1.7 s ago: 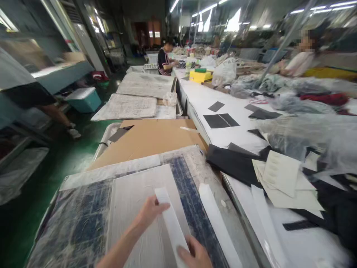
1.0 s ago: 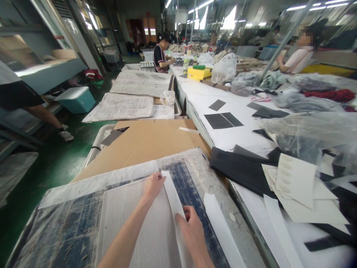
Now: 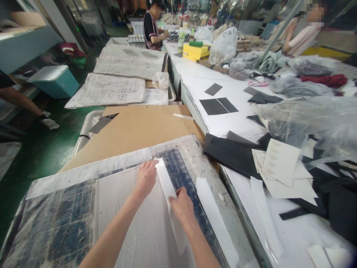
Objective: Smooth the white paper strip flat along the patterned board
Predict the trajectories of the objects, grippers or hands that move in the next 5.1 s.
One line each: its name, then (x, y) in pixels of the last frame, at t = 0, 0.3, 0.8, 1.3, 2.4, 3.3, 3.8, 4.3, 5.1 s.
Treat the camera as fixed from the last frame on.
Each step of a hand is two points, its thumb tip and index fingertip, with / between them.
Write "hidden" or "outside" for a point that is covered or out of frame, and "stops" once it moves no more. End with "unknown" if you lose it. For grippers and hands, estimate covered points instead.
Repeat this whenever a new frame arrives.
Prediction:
white paper strip: (170, 197) (169, 194) (172, 201) (172, 202) (174, 209) stops
white paper strip: (216, 217) (216, 217) (216, 217) (216, 217) (214, 213) (221, 226) (218, 224) outside hidden
left hand: (155, 171)/(162, 165) (168, 200)/(173, 193) (164, 203)/(173, 193) (163, 205)/(173, 195) (206, 191)/(203, 181) (214, 228)/(214, 211) (205, 226)/(210, 199) outside unknown
right hand: (173, 198)/(176, 194) (173, 196)/(176, 194) (188, 233)/(185, 231) outside (228, 250)/(220, 236) (232, 243)/(228, 240) (229, 241)/(224, 236) outside unknown

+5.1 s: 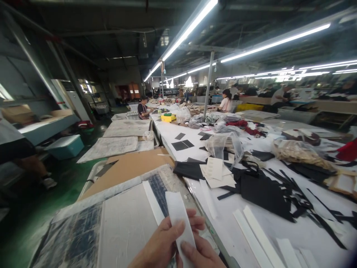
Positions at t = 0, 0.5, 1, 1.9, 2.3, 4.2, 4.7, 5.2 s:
white paper strip: (183, 231) outside outside (170, 261) (164, 257) (156, 263) (152, 261) (154, 250)
left hand: (185, 221)/(193, 212) (177, 246)/(185, 233) (173, 265)/(178, 243) (172, 257)/(174, 233) (160, 236)/(166, 228) (136, 229)/(140, 236) (135, 222)/(140, 232) (146, 239)/(145, 224)

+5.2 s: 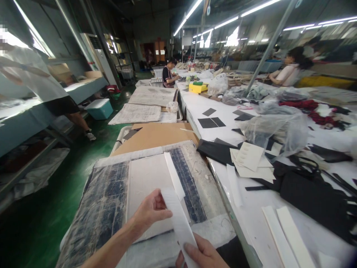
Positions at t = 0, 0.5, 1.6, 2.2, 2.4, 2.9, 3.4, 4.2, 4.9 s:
white paper strip: (181, 227) (179, 201) (178, 184) (178, 184) (178, 184) (179, 186) (179, 188) (179, 189) (180, 193)
left hand: (174, 215)/(172, 199) (175, 185)/(172, 180) (172, 170)/(168, 167) (172, 171)/(167, 167) (172, 171)/(167, 167) (173, 174)/(176, 173) (176, 179)/(175, 173) (176, 181)/(175, 173) (176, 182)/(175, 173)

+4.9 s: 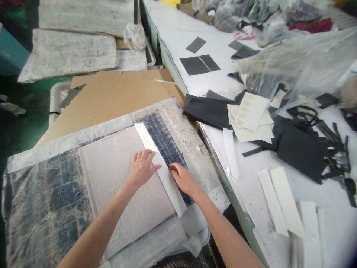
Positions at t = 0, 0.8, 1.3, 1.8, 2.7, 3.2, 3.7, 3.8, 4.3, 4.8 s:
white paper strip: (168, 180) (167, 180) (168, 178) (171, 181) (162, 168) (161, 167) stops
left hand: (160, 165)/(157, 154) (158, 165)/(151, 154) (158, 173)/(156, 167) (149, 162)/(145, 157) (146, 155)/(147, 148) (144, 155)/(146, 148) (140, 138)/(143, 137) (141, 137)/(144, 137) (144, 136)/(143, 138) (144, 137)/(143, 135)
right hand: (173, 171)/(168, 166) (172, 166)/(167, 159) (170, 166)/(164, 161) (178, 173)/(173, 165) (163, 154)/(157, 149) (163, 154)/(157, 149) (166, 158)/(161, 151) stops

